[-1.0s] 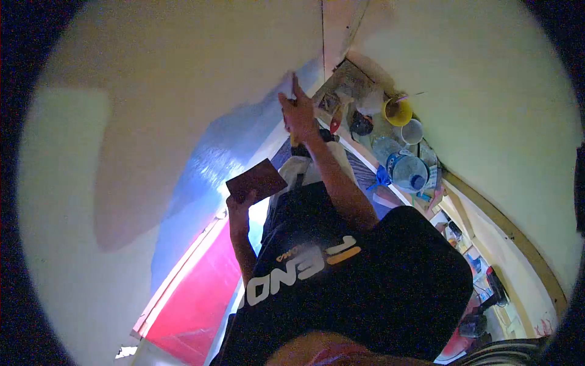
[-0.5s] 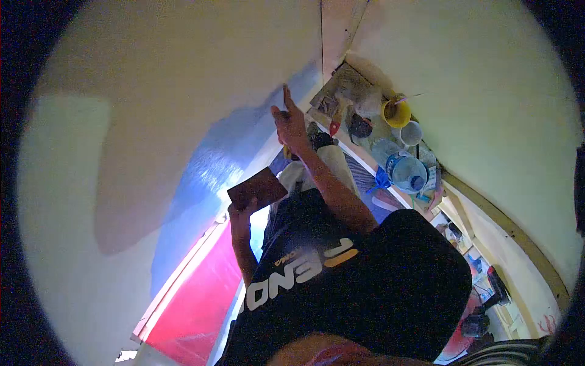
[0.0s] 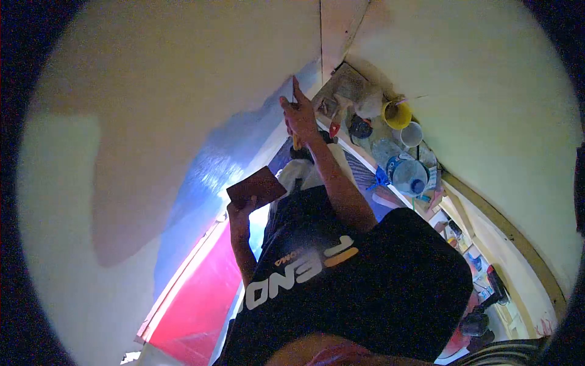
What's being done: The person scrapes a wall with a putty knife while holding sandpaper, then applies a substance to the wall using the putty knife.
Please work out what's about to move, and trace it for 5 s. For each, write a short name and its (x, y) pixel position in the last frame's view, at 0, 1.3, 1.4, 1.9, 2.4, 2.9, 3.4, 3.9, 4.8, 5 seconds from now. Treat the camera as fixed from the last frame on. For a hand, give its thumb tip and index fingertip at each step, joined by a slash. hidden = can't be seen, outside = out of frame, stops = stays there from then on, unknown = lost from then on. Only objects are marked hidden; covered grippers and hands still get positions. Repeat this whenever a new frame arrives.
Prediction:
brown sandpaper sheet: (256, 188) (255, 181) (256, 181) (257, 180) (260, 176) (262, 177) (266, 179) (270, 181) stops
yellow-handled putty knife: (294, 112) (296, 108) (302, 101) (300, 105) (303, 97) (304, 92) (307, 96) (315, 87) stops
left hand: (255, 198)/(252, 192) (254, 191)/(250, 187) (255, 191)/(253, 187) (256, 190)/(253, 183) (259, 187)/(256, 182) (262, 187)/(257, 182) (265, 189)/(261, 183) (268, 192)/(265, 187) stops
right hand: (282, 99)/(299, 78) (288, 93)/(291, 84) (288, 94)/(293, 82) (289, 96)/(294, 82) (294, 86)/(296, 75) (291, 90)/(294, 72) (301, 79)/(299, 77) (309, 75)/(302, 72) (305, 67)/(305, 73) (308, 68)/(305, 70)

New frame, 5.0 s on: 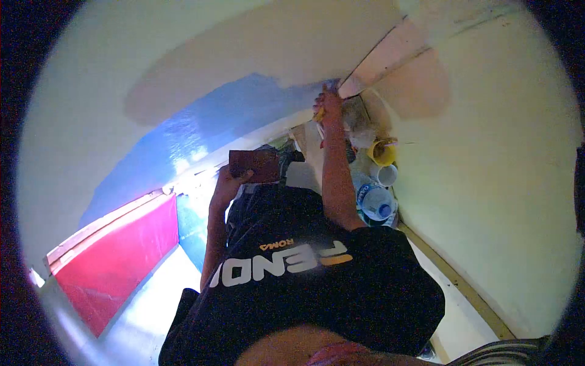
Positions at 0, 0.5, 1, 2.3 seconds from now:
brown sandpaper sheet: (254, 167) (261, 161) (246, 161) (230, 163)
yellow-handled putty knife: (325, 102) (324, 119) (310, 117) (303, 117)
left hand: (251, 173)/(250, 165) (258, 167)/(258, 161) (244, 169)/(244, 164) (215, 168)/(222, 163)
right hand: (329, 88)/(325, 88) (326, 105)/(312, 106) (309, 106)/(303, 117) (301, 104)/(299, 115)

